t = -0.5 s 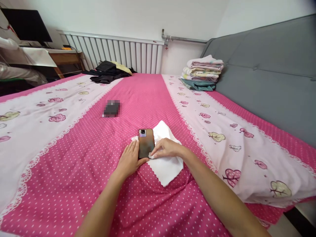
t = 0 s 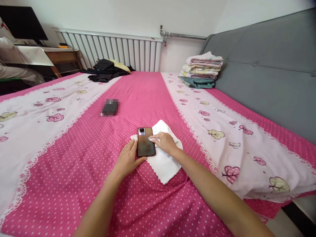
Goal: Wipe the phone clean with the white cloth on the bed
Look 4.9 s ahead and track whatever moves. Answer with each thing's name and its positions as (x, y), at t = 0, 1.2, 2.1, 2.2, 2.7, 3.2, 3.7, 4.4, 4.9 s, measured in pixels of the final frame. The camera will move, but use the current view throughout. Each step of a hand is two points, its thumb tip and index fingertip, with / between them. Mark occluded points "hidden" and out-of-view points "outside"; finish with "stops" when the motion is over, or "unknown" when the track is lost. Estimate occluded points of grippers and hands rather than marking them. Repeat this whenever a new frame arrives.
right hand: (152, 140)/(150, 138) (141, 141)/(139, 140) (148, 152)/(144, 152) (147, 154)/(143, 154) (136, 146)/(134, 147) (140, 137)/(138, 136) (147, 134)/(144, 134) (148, 133)/(146, 133) (147, 127)/(146, 129)

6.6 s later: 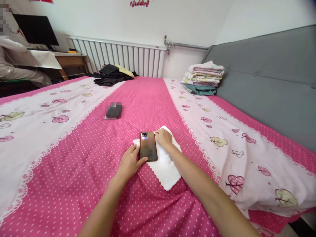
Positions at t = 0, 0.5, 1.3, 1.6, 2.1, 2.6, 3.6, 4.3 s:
right hand: (156, 132)/(156, 134) (157, 139)/(157, 141) (161, 152)/(158, 151) (163, 155)/(158, 155) (161, 164)/(156, 162) (153, 154)/(149, 153) (153, 151)/(150, 150) (154, 143)/(152, 143)

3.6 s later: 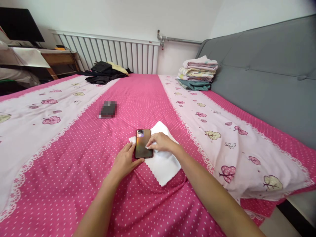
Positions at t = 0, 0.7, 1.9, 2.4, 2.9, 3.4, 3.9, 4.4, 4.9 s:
right hand: (149, 148)/(146, 147) (150, 140)/(148, 140) (148, 142)/(145, 141) (142, 148)/(139, 148) (146, 151)/(143, 151) (148, 138)/(146, 137) (150, 141)/(148, 142) (147, 156)/(143, 157) (139, 143)/(136, 144)

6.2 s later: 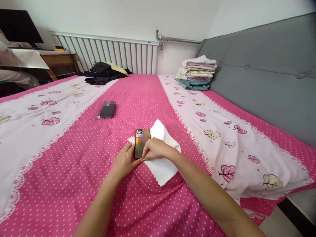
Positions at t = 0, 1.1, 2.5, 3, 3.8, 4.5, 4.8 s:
right hand: (146, 159)/(142, 159) (145, 137)/(143, 137) (144, 145)/(141, 145) (147, 133)/(145, 133) (147, 157)/(143, 157) (143, 143)/(141, 143) (145, 137)/(144, 137)

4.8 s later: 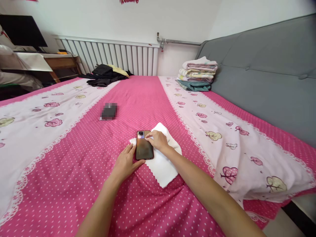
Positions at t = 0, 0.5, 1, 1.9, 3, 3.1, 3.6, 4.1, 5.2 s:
left hand: (143, 159)/(136, 145) (142, 159)/(136, 145) (143, 159)/(137, 145) (151, 156)/(136, 145) (142, 154)/(135, 148) (141, 152)/(135, 148) (140, 153)/(136, 150) (141, 162)/(135, 150) (142, 162)/(136, 150)
right hand: (147, 138)/(145, 138) (149, 134)/(147, 134) (151, 139)/(149, 139) (151, 140)/(151, 137) (153, 143)/(152, 141) (153, 141)/(153, 140) (153, 132)/(152, 131) (148, 147)/(145, 147) (150, 140)/(148, 140)

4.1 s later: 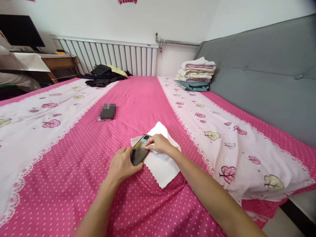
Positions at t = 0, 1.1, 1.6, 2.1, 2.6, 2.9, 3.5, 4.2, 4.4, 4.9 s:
dark smartphone with iridescent back: (141, 150) (142, 150) (143, 148) (145, 143) (143, 144) (143, 144) (147, 142) (142, 147) (143, 146) (144, 145)
left hand: (140, 162)/(134, 150) (141, 163)/(135, 151) (140, 162)/(137, 147) (136, 154)/(144, 144) (136, 154)/(144, 145) (136, 154)/(144, 144) (140, 155)/(149, 146) (139, 155)/(144, 141) stops
right hand: (147, 148)/(144, 147) (149, 141)/(147, 140) (155, 136)/(154, 138) (156, 126)/(155, 127) (147, 133)/(144, 134) (148, 133)/(145, 133) (157, 127)/(154, 128) (143, 137)/(139, 135) (148, 133)/(146, 132) (152, 133)/(150, 133)

